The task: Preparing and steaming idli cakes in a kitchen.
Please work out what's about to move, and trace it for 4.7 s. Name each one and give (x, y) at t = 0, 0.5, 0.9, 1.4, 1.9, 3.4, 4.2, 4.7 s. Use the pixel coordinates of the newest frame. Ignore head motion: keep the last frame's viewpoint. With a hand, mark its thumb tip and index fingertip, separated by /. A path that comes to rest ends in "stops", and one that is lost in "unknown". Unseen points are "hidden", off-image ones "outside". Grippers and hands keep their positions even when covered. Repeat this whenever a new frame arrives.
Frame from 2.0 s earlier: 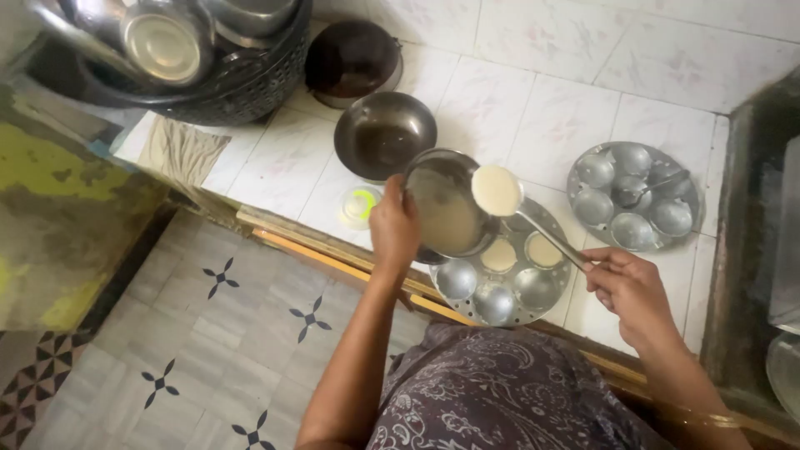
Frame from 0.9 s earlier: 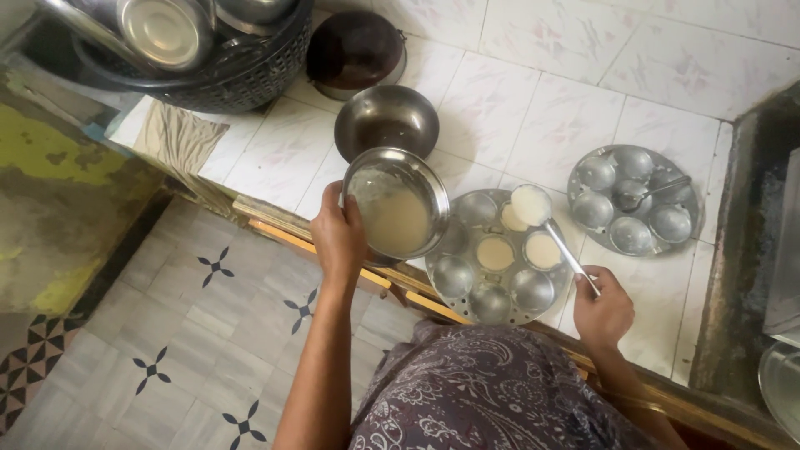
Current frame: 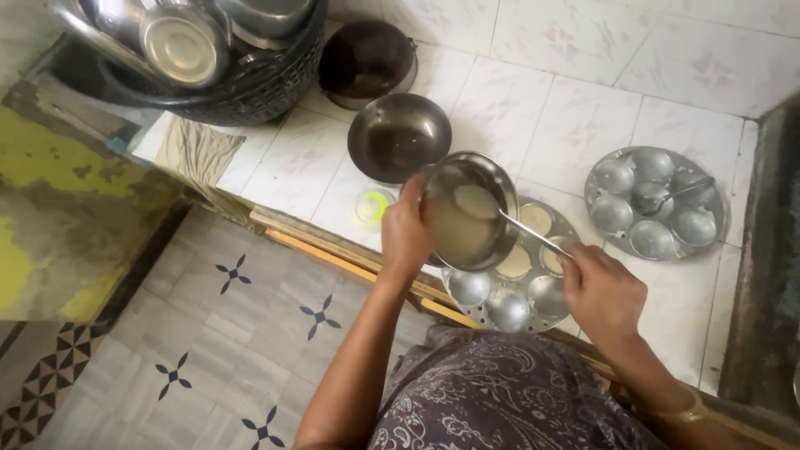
steel batter bowl: (468, 210) (467, 214) (435, 214) (391, 211) (390, 215) (462, 223) (368, 214) (368, 215)
long-handled steel ladle: (518, 225) (500, 257) (515, 236) (535, 242) (529, 238) (494, 272) (515, 249) (511, 247)
left hand: (426, 194)/(424, 173) (437, 196)/(436, 177) (394, 200)/(394, 183) (349, 203)/(343, 186) (347, 208)/(342, 193) (433, 206)/(427, 187) (322, 211)/(317, 202) (322, 210)/(318, 203)
right hand: (565, 257)/(564, 242) (540, 275)/(537, 271) (557, 265)/(553, 258) (565, 267)/(569, 260) (564, 266)/(563, 259) (531, 285)/(526, 280) (549, 275)/(552, 267) (548, 278)/(548, 269)

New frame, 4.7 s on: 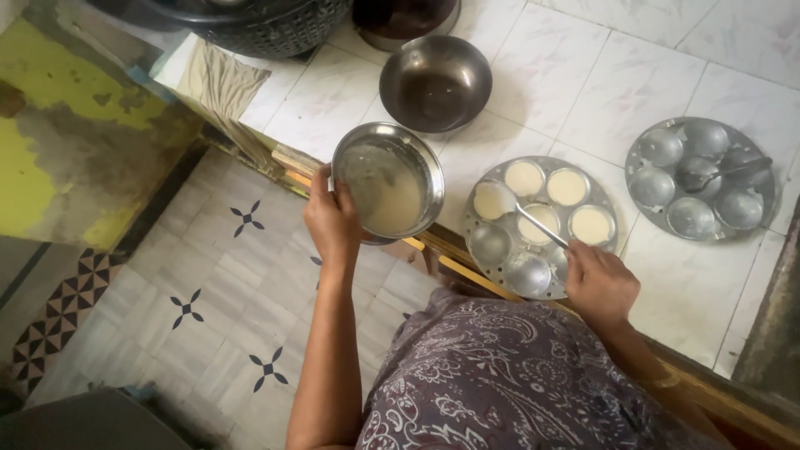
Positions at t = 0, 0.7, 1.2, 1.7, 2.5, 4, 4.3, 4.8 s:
steel batter bowl: (388, 183) (406, 183) (429, 180) (433, 181) (379, 178) (418, 165) (424, 158) (426, 152)
long-handled steel ladle: (534, 221) (523, 208) (484, 202) (488, 223) (532, 263) (471, 154) (470, 195) (484, 163)
left hand: (340, 177)/(336, 168) (362, 178)/(354, 162) (402, 168)/(396, 145) (397, 167)/(391, 152) (333, 176)/(325, 151) (359, 163)/(353, 143) (359, 151)/(357, 129) (362, 141)/(361, 114)
right hand: (572, 254)/(572, 244) (561, 243)/(559, 233) (528, 223)/(525, 215) (529, 247)/(525, 244) (576, 299)/(581, 293) (510, 178)/(510, 171) (540, 211)/(518, 200) (566, 188)/(529, 172)

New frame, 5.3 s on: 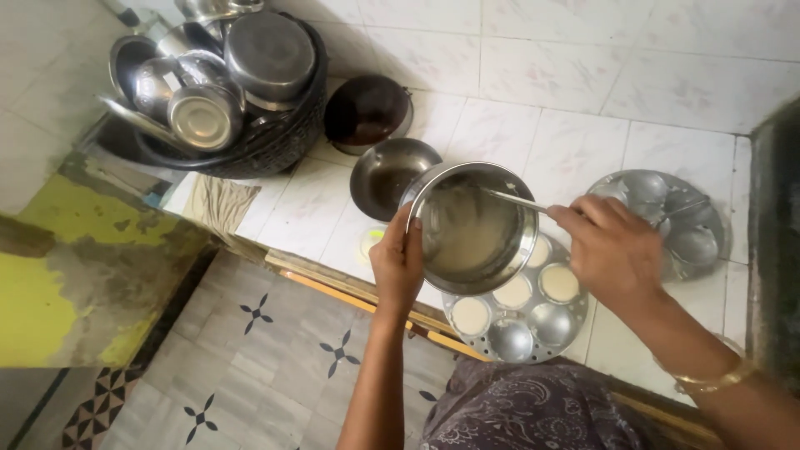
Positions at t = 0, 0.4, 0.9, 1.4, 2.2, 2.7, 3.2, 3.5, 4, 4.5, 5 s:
steel batter bowl: (471, 228) (468, 224) (452, 211) (462, 213) (471, 195) (568, 231) (489, 153) (601, 222) (564, 215) (552, 214) (557, 215)
long-handled steel ladle: (510, 198) (491, 220) (463, 214) (500, 191) (523, 181) (553, 169) (584, 156) (674, 213) (608, 206) (601, 187) (609, 192)
left hand: (415, 221)/(412, 201) (420, 213)/(416, 196) (411, 202)/(406, 184) (416, 203)/(412, 183) (431, 192)/(420, 168) (550, 194)/(541, 182) (455, 152)/(440, 126) (533, 206)/(525, 178) (491, 204)/(486, 179) (481, 206)/(476, 177) (484, 206)/(480, 178)
right hand: (580, 219)/(553, 211) (546, 243)/(521, 222) (508, 248)/(490, 223) (567, 219)/(536, 205) (610, 203)/(585, 192) unknown

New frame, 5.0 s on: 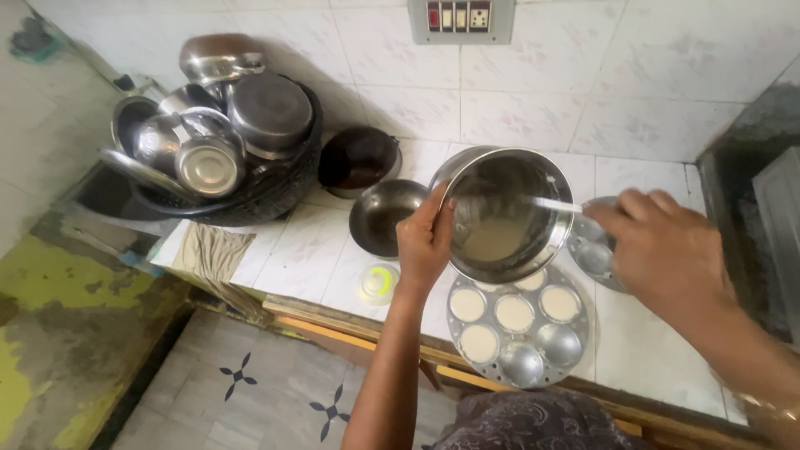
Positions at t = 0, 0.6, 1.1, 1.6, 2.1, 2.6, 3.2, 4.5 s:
steel batter bowl: (505, 214) (509, 217) (498, 212) (521, 213) (537, 241) (529, 255) (477, 262) (461, 278)
long-handled steel ladle: (545, 202) (552, 208) (530, 219) (564, 188) (554, 264) (557, 291) (599, 419) (573, 430)
left hand: (450, 203)/(448, 180) (460, 199)/(460, 177) (462, 192)/(460, 174) (486, 198)/(488, 173) (509, 212)/(515, 193) (498, 235)/(501, 219) (446, 247)/(445, 232) (425, 269)/(424, 253)
right hand: (628, 232)/(595, 212) (625, 245)/(593, 221) (552, 256)/(547, 232) (627, 227)/(616, 209) (610, 266)/(596, 267) (611, 327)/(596, 317) outside outside

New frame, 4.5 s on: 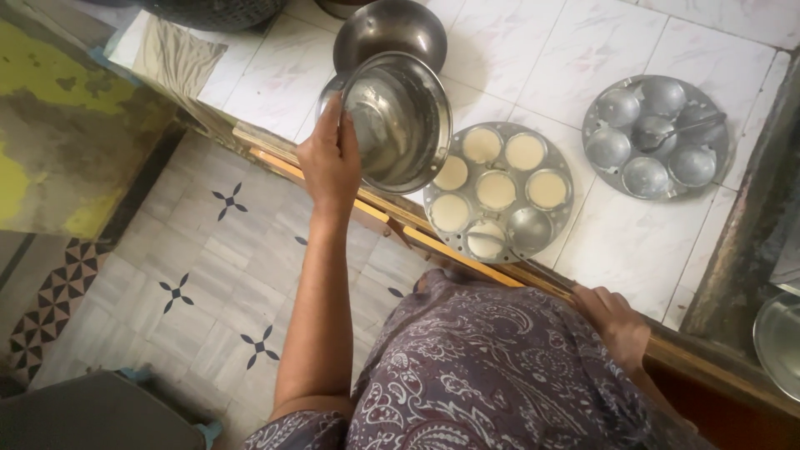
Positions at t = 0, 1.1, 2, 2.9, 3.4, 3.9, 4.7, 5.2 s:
steel batter bowl: (391, 121) (417, 101) (438, 57) (457, 62) (469, 59) (491, 66) (509, 87) (550, 55)
long-handled steel ladle: (531, 265) (472, 104) (485, 75) (509, 73) (521, 100) (552, 90) (560, 40) (652, 20)
left hand: (345, 115)/(339, 92) (362, 97)/(355, 60) (348, 46)/(338, 6) (382, 51)/(374, 4) (390, 48)/(381, 0) (393, 39)/outside (491, 17)/outside (478, 26)/outside
right hand: (579, 313)/(573, 296) (580, 116)/(546, 118) (589, 67)/(546, 68) (612, 106)/(573, 83) (650, 98)/(605, 95) (698, 107)/(631, 84) (641, 60)/(662, 56) outside/(736, 42)

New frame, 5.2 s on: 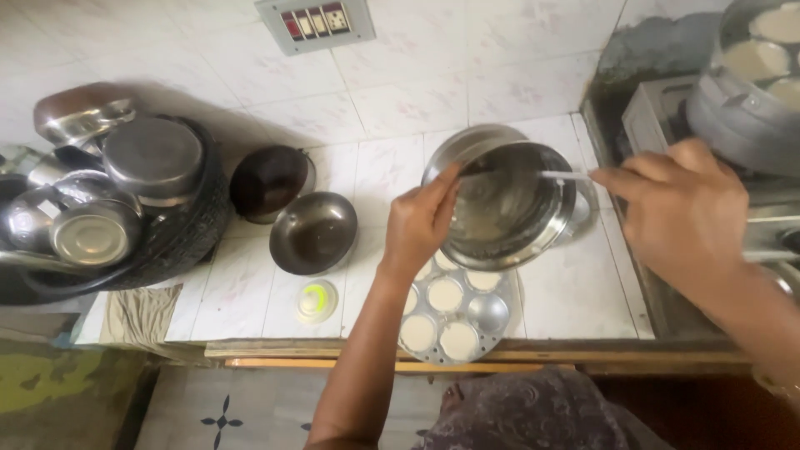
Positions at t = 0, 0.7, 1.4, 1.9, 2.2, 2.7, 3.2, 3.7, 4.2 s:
steel batter bowl: (502, 199) (500, 196) (535, 236) (521, 241) (508, 238) (512, 224) (503, 257) (512, 249) (411, 229)
long-handled steel ladle: (554, 175) (567, 200) (570, 244) (549, 245) (547, 247) (543, 238) (530, 246) (528, 266) (556, 274)
left hand: (455, 188)/(458, 162) (454, 185)/(456, 159) (513, 204)/(522, 183) (497, 203)/(505, 185) (493, 204)/(501, 185) (483, 203)/(496, 177) (502, 212)/(526, 205) (501, 219)/(510, 206) (379, 217)/(379, 202)
right hand: (641, 193)/(602, 182) (640, 196)/(610, 198) (631, 234)/(611, 235) (611, 264)/(593, 253) (601, 246)/(591, 243) (592, 255)/(576, 246) (572, 234)/(575, 235) (567, 274)/(559, 271) (595, 312)/(593, 304)

